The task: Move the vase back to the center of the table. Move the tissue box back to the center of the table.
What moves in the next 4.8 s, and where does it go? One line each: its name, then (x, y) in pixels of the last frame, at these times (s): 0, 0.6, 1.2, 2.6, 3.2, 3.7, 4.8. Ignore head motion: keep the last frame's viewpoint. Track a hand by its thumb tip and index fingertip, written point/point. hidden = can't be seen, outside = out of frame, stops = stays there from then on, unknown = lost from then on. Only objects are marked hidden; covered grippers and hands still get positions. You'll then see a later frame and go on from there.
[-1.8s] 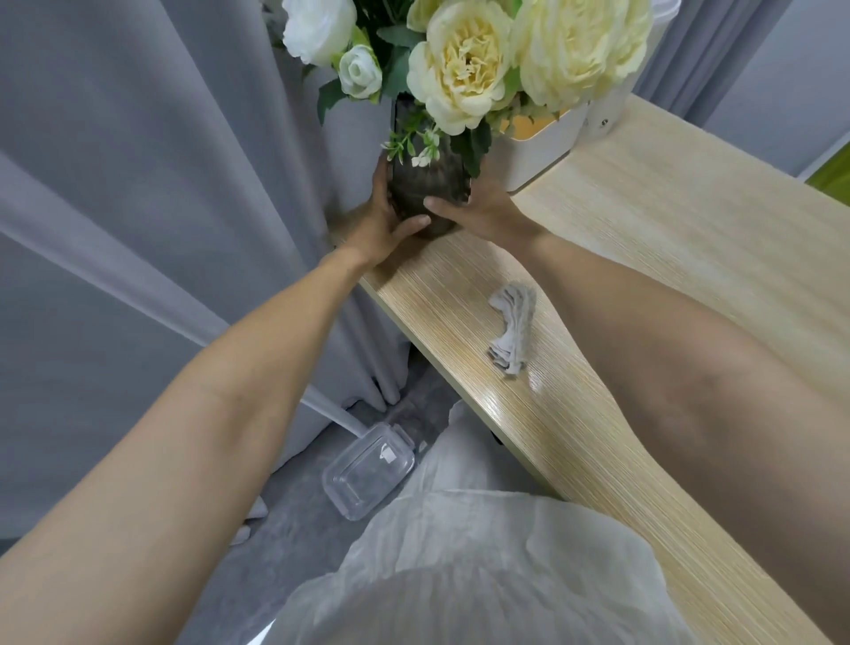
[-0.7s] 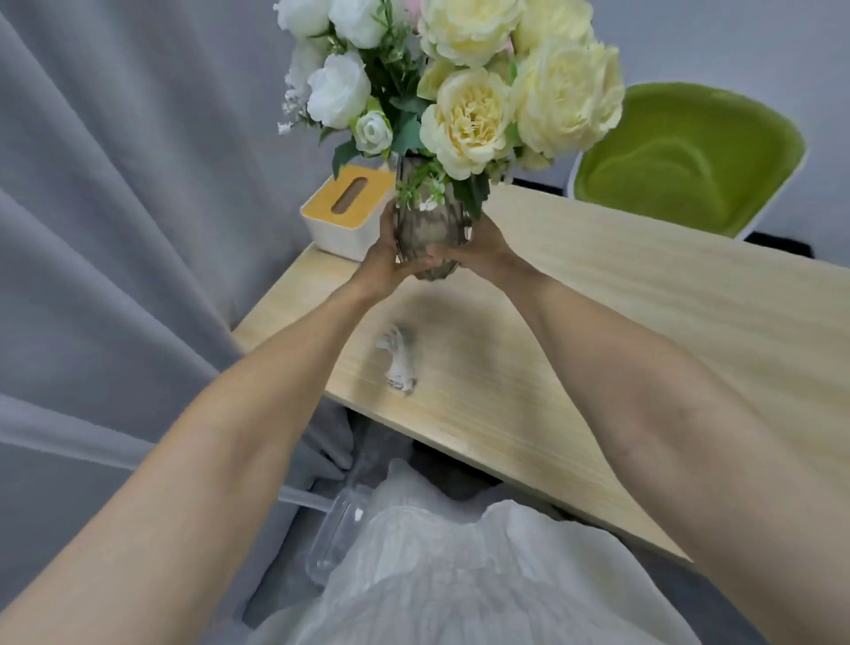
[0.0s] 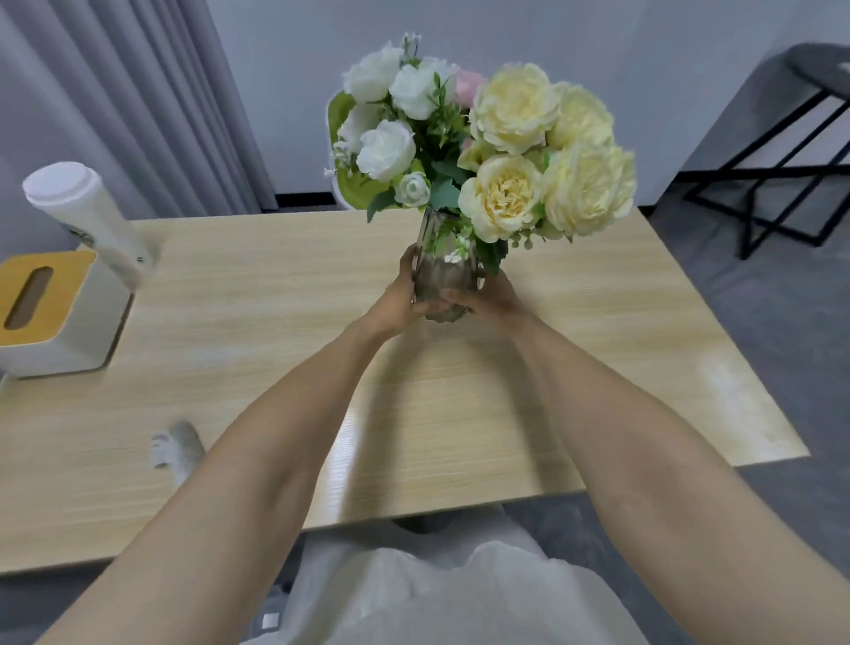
glass vase with flowers: (446, 269) (428, 285) (428, 290) (424, 296) stops
small gray rag with blue edge: (179, 450) (179, 450) (179, 450) (197, 429) (149, 419) (109, 391) (192, 397)
left hand: (446, 302)/(413, 249) (437, 310)/(404, 277) (445, 290)/(407, 266) (185, 486)/(191, 431) (152, 430)/(165, 419) (121, 384)/(121, 406) (192, 414)/(209, 392)
right hand: (434, 295)/(462, 256) (430, 309)/(446, 276) (411, 323)/(432, 295) (223, 431)/(236, 388) (187, 417)/(202, 380) (170, 425)/(198, 384) (205, 425)/(221, 387)

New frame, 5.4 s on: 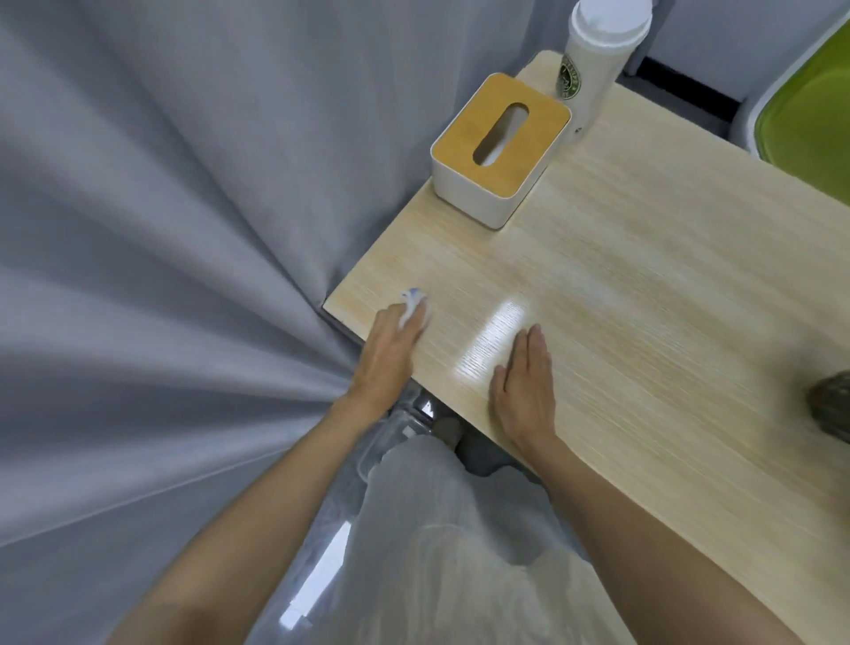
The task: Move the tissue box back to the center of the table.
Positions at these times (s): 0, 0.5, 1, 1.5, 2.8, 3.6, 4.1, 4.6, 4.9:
small gray rag with blue edge: (412, 305) (381, 291) (399, 250) (409, 164) (582, 337) (628, 378) (529, 286) (528, 243) (517, 236)
white tissue box with wooden lid: (499, 146) (499, 146) (499, 146) (499, 146) (670, 287) (737, 349) (746, 351) stops
left hand: (407, 337)/(418, 299) (409, 298)/(406, 289) (393, 278)/(395, 241) (392, 196)/(418, 183) (576, 322)/(622, 291) (633, 369)/(659, 334) (521, 280)/(521, 239) (543, 241)/(527, 252) (528, 227)/(512, 236)
right hand: (505, 363)/(529, 330) (525, 367)/(550, 333) (557, 320)/(580, 291) (518, 175)/(545, 182) (702, 346)/(723, 305) (788, 428)/(769, 409) (586, 348)/(586, 331) (590, 308)/(606, 269) (572, 274)/(596, 241)

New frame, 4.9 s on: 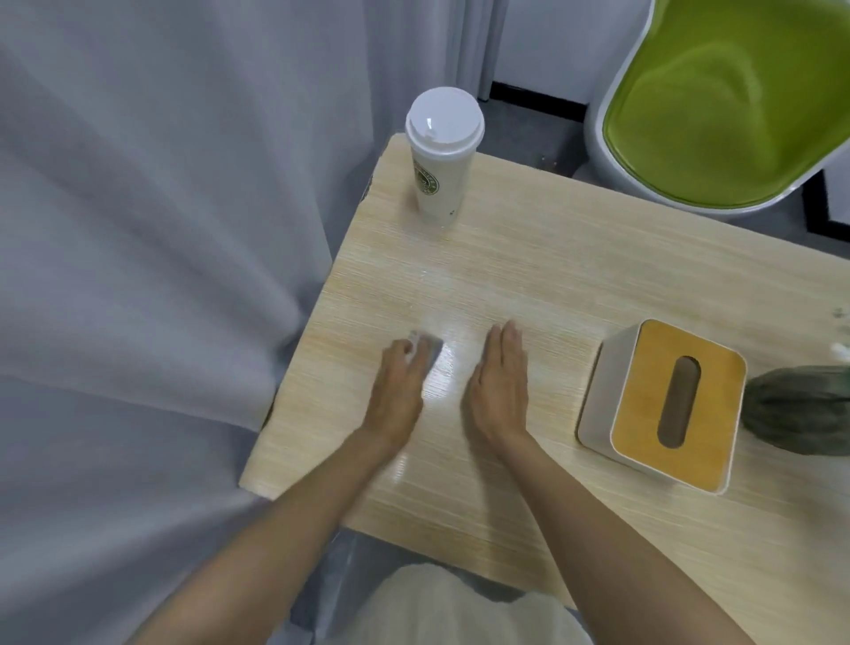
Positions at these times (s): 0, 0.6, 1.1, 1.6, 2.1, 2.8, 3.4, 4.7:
small gray rag with blue edge: (425, 348) (405, 380) (451, 321) (484, 338) (510, 351) (440, 290) (389, 258) (399, 148)
white lidded coffee cup: (442, 152) (442, 152) (442, 152) (442, 152) (442, 152) (442, 152) (454, 141) (565, 152)
left hand: (432, 342)/(420, 345) (413, 376)/(392, 403) (475, 323)/(467, 333) (504, 331)/(494, 351) (535, 355)/(509, 364) (453, 310)/(442, 297) (400, 274)/(392, 254) (393, 162)/(395, 152)
right hand: (492, 362)/(504, 322) (482, 358)/(498, 326) (493, 325)/(503, 290) (528, 355)/(532, 308) (542, 353)/(542, 313) (429, 230)/(482, 185) (425, 192)/(468, 166) (522, 192)/(568, 174)

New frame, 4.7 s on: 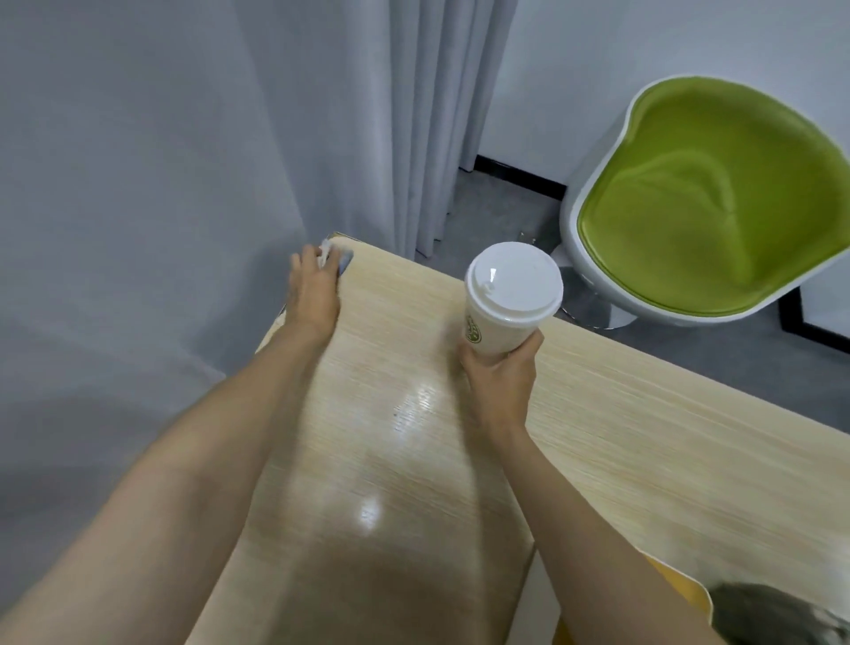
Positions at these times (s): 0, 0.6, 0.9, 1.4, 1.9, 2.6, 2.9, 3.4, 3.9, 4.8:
small gray rag with blue edge: (335, 257) (346, 281) (308, 266) (357, 251) (428, 400) (358, 355) (449, 388) (407, 543) outside outside
white lidded coffee cup: (507, 305) (531, 331) (524, 328) stops
left hand: (325, 273)/(331, 260) (334, 317)/(355, 278) (321, 284)/(317, 263) (360, 274)/(368, 257) (413, 416)/(449, 403) (321, 392)/(358, 367) (432, 412)/(459, 404) (392, 559)/(412, 557) outside outside
right hand: (459, 339)/(516, 319) (471, 359)/(530, 348) (450, 418)/(513, 407) (450, 420)/(508, 408) (432, 456)/(488, 435) (465, 503)/(497, 466) (476, 527)/(500, 481) (432, 610)/(434, 533) outside outside

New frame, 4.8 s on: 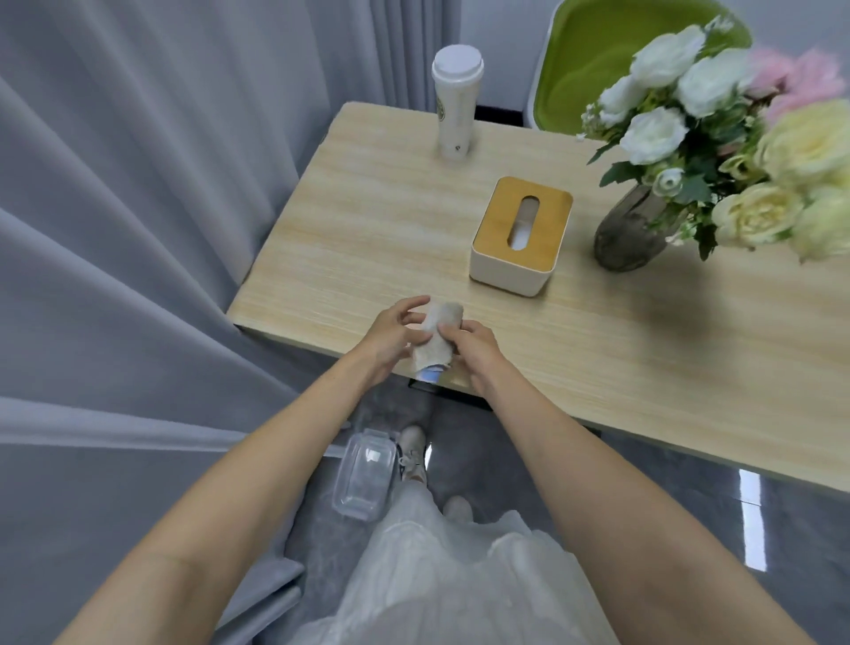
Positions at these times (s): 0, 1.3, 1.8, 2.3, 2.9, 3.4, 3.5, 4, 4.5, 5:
small gray rag with blue edge: (436, 336) (470, 180) (473, 158) (473, 161) (444, 195) (345, 186) (311, 195) (434, 233) (271, 243) (407, 298)
left hand: (427, 338)/(432, 304) (443, 146)/(441, 156) (451, 130)/(444, 102) (463, 139)/(452, 117) (445, 186)/(445, 180) (343, 203)/(351, 174) (314, 208)/(315, 187) (427, 247)/(432, 231) (262, 254)/(260, 238) (406, 292)/(389, 266)
right hand: (437, 326)/(441, 329) (482, 150)/(475, 161) (465, 128)/(488, 103) (469, 128)/(490, 110) (457, 188)/(461, 187) (428, 222)/(428, 204) (422, 229)/(422, 211) (448, 248)/(453, 233) (404, 270)/(405, 236) (413, 264)/(417, 267)

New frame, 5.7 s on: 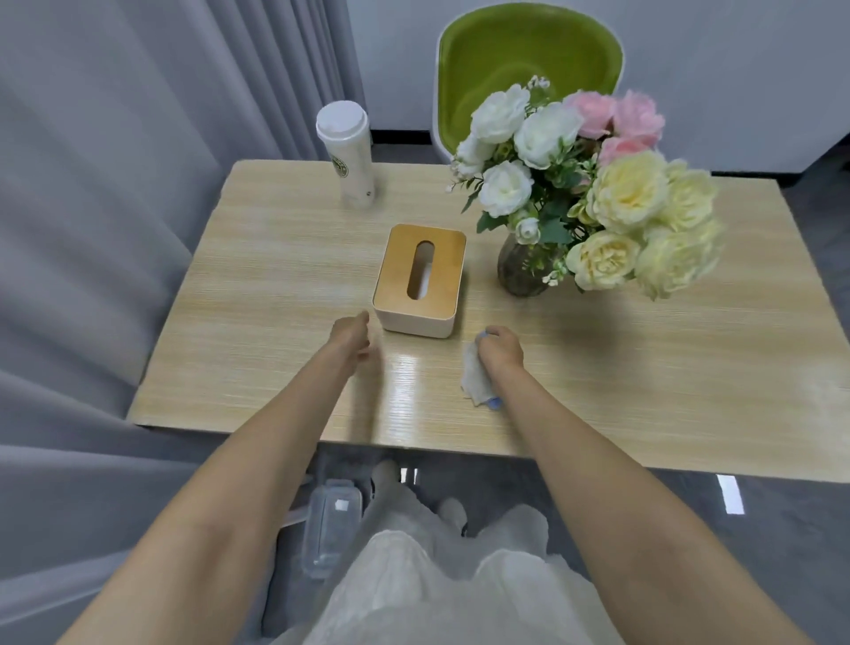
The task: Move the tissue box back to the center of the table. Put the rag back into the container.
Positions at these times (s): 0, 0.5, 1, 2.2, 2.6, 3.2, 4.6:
small gray rag with blue edge: (478, 374) (486, 362) (486, 362) (486, 362) (486, 362) (491, 365) (348, 538)
white tissue box with wooden lid: (421, 279) (413, 275) (263, 244) (229, 246) (226, 247) (226, 247) hidden
left hand: (366, 314)/(369, 323) (372, 283)/(390, 276) (217, 253)/(239, 247) (171, 254)/(189, 255) (201, 320)/(216, 328) (470, 369)/(482, 372) (332, 548)/(320, 540)
right hand: (479, 333)/(483, 328) (444, 309)/(441, 282) (297, 270)/(293, 244) (254, 265)/(269, 252) (315, 283)/(335, 271) (498, 377)/(515, 365) (357, 543)/(360, 523)

